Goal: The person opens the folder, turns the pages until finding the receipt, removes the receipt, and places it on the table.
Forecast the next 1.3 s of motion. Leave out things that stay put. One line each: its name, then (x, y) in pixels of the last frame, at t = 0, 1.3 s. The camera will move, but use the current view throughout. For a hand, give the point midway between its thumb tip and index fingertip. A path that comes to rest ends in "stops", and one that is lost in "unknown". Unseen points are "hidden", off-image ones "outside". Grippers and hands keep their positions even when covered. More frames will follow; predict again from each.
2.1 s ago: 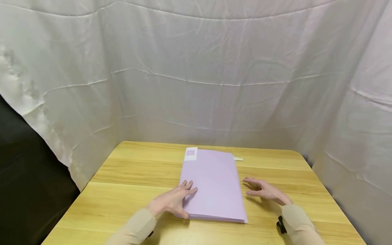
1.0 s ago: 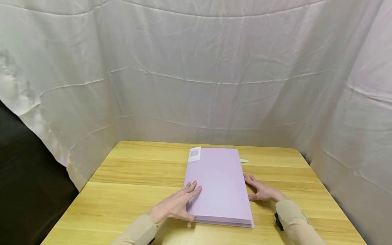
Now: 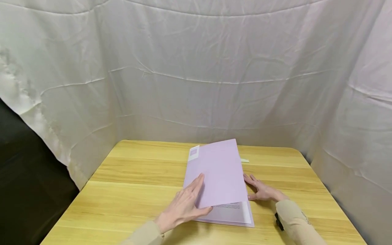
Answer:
lilac clip folder: (217, 179) (192, 179)
left hand: (209, 190) (193, 164)

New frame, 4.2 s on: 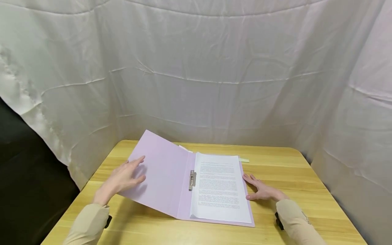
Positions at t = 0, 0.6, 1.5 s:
left hand: (146, 167) (154, 171) (178, 176)

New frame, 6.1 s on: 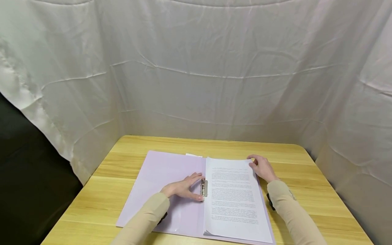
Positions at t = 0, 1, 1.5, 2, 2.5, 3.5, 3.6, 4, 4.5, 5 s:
white sheet fully covered in text: (233, 196) (234, 195) (234, 195) (234, 193) (230, 192) (217, 194) (217, 194) (214, 188) (209, 185) (204, 185)
left hand: (204, 187) (204, 187) (202, 181) (199, 176) (199, 172) (203, 164) (203, 163) (204, 161) (201, 160) (197, 162)
right hand: (250, 161) (249, 165) (249, 166) (249, 164) (246, 157) (228, 161) (227, 161) (222, 164) (219, 166) (221, 167)

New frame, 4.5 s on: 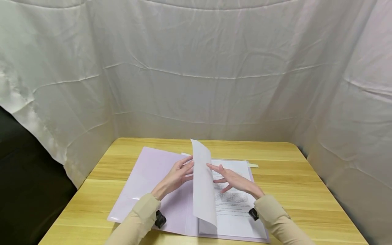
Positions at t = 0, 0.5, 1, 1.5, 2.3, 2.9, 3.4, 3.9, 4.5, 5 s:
white sheet fully covered in text: (203, 184) (199, 184) (193, 186) (184, 189) (181, 191) stops
left hand: (196, 159) (191, 162) (186, 167) (174, 170) (168, 174) stops
right hand: (213, 165) (215, 166) (227, 165) (237, 167) (240, 167) (242, 165) (244, 162) (244, 160) stops

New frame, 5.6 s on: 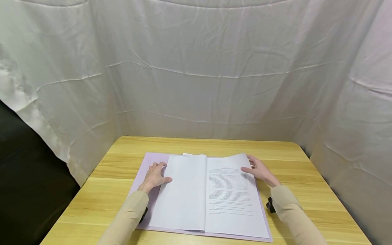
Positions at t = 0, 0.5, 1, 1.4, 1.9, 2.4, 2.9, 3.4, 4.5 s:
white sheet with several paragraphs: (232, 193) (232, 192) (232, 190) (230, 189) (224, 189) (218, 189) (212, 184) (200, 184) (190, 188)
left hand: (170, 173) (171, 171) (172, 171) (177, 170) (185, 168) (191, 163) (196, 159) (194, 158) (181, 162)
right hand: (244, 161) (243, 165) (241, 164) (239, 158) (234, 156) (225, 159) (220, 160) (218, 162) (227, 164)

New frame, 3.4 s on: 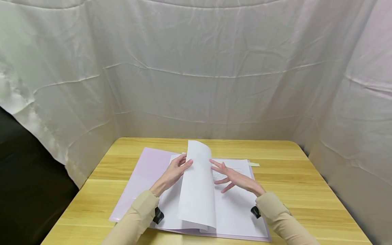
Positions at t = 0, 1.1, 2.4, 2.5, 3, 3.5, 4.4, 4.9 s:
white sheet with several paragraphs: (198, 184) (189, 188) (182, 191) stops
left hand: (193, 158) (180, 163) (172, 167) stops
right hand: (216, 162) (225, 164) (240, 164) (241, 164) (243, 164) (244, 162) (245, 159) (246, 159)

